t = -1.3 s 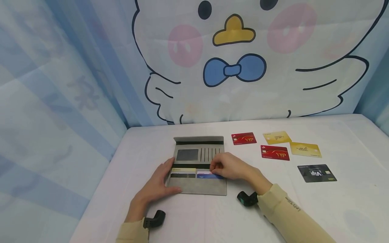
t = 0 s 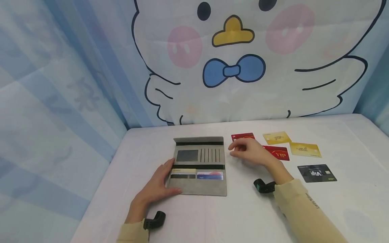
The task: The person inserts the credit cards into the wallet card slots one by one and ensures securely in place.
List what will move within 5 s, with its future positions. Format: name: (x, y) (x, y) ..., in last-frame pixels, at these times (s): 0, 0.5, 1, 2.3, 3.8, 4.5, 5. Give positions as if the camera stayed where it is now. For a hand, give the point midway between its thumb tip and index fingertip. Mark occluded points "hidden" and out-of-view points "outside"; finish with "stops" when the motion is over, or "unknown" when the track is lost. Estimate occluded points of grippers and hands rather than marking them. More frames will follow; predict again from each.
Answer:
red VIP card: (276, 153) (276, 153) (275, 153) (274, 152) (226, 158) (212, 160) (210, 162)
right hand: (231, 151) (253, 144) (266, 146) (267, 145) (223, 152) (210, 155) (207, 158)

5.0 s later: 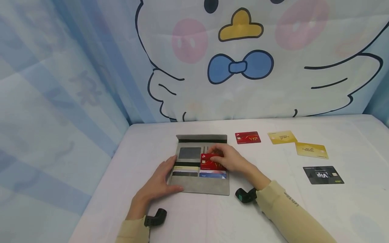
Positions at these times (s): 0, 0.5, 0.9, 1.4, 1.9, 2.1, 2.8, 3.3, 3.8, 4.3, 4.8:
right hand: (210, 156) (212, 158) (215, 158) (215, 158) (214, 160) (214, 160) (213, 163) (214, 163) stops

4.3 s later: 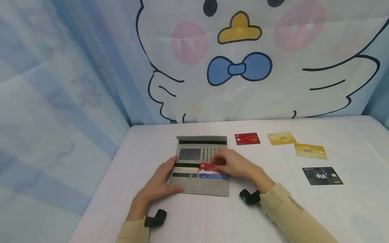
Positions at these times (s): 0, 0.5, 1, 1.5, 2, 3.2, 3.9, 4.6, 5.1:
right hand: (214, 167) (214, 167) (214, 167) (215, 168) (215, 169) (226, 150) (243, 138) (244, 139) (246, 141)

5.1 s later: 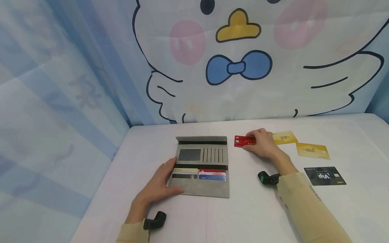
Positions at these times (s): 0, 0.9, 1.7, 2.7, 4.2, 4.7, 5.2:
red VIP card: (247, 141) (247, 142) (248, 141) (248, 142) (223, 151) (214, 149) (216, 153)
right hand: (246, 141) (247, 142) (245, 139) (250, 136) (226, 149) (218, 148) (219, 151)

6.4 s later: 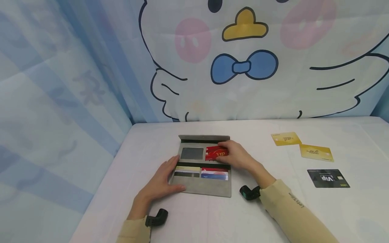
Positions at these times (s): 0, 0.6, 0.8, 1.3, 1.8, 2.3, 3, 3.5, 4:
red VIP card: (218, 153) (215, 154) (215, 153) (209, 153) (205, 153) (202, 154) stops
right hand: (218, 151) (223, 152) (223, 152) (218, 153) (212, 153) (209, 153) (208, 153) (211, 151) (223, 151)

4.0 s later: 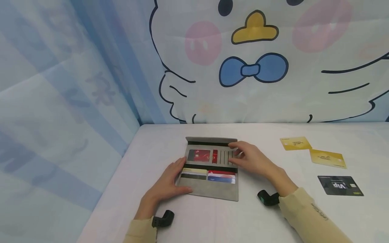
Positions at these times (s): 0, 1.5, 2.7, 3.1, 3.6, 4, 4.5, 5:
black VIP card: (340, 186) (340, 186) (340, 187) (345, 188) (346, 188) (346, 187) (331, 185) (306, 178)
right hand: (230, 154) (313, 171) (337, 185) (339, 186) (340, 186) (338, 183) (325, 182) (299, 177)

